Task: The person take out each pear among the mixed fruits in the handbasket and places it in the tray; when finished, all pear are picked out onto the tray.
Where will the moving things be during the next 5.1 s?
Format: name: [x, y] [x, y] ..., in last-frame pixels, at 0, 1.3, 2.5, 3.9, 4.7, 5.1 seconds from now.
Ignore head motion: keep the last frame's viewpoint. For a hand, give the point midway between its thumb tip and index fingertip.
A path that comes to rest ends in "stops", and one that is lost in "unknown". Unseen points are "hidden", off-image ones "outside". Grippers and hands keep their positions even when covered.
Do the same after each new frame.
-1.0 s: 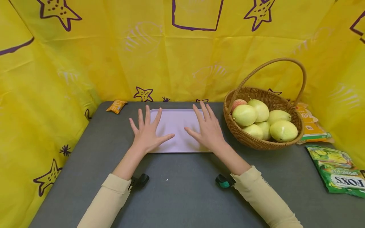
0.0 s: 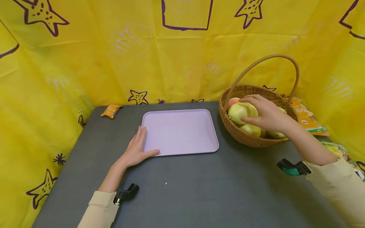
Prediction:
pale yellow-green pear: [239, 113] [240, 113] [210, 119] [172, 126] [157, 121] [153, 118]
right hand: [239, 111] [236, 115] [207, 116] [169, 124] [154, 118] [150, 114]

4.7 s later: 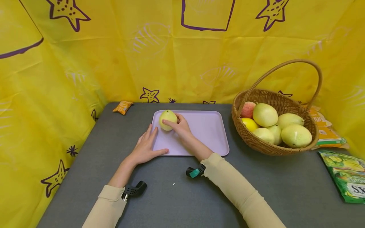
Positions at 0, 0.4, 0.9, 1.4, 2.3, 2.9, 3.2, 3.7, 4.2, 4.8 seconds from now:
right hand: [165, 117] [161, 113] [160, 113] [161, 114] [175, 122] [186, 131] [195, 134] [209, 139] [226, 142] [255, 115]

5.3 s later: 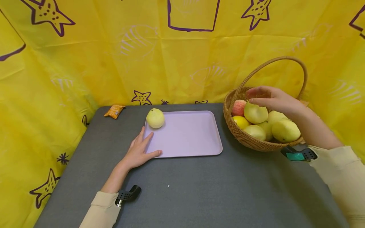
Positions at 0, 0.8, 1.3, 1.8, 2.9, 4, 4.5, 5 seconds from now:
pale yellow-green pear with long stem: [255, 112] [256, 112] [256, 112] [257, 110] [250, 115] [224, 124] [206, 131] [196, 132]
right hand: [248, 96] [249, 106] [249, 110] [252, 107] [249, 110] [219, 123] [202, 130] [192, 130]

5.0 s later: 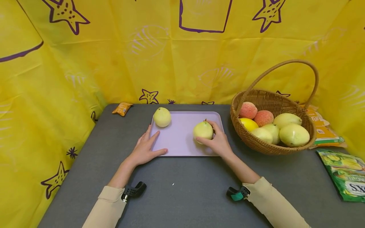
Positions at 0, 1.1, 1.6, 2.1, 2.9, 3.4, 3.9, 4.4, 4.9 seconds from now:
pale yellow-green pear with long stem: [203, 132] [191, 122] [188, 119] stops
right hand: [199, 130] [188, 121] [185, 117] [182, 115] [182, 117] [185, 119] [191, 124] [196, 129] [204, 136]

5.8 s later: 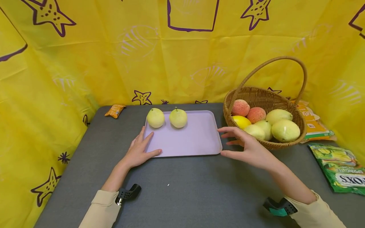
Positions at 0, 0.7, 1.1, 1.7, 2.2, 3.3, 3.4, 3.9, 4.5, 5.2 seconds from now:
glossy pale yellow-green pear: [285, 130] [285, 130] [285, 130] [285, 130] [284, 131] [280, 128] [278, 127] [270, 121] [253, 119] [224, 124]
right hand: [219, 142] [252, 133] [265, 127] [274, 127] [275, 132] [273, 126] [272, 125] [270, 115] [257, 111] [226, 112]

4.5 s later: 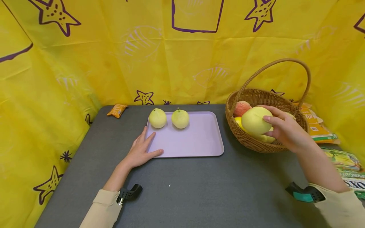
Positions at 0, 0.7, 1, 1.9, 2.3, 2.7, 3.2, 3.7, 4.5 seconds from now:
glossy pale yellow-green pear: [257, 121] [227, 126] [217, 129] [205, 136] [205, 133] [205, 127] [205, 121] [204, 119] [203, 118]
right hand: [260, 112] [229, 113] [219, 116] [206, 126] [201, 131] [203, 125] [204, 118] [203, 116] [201, 115]

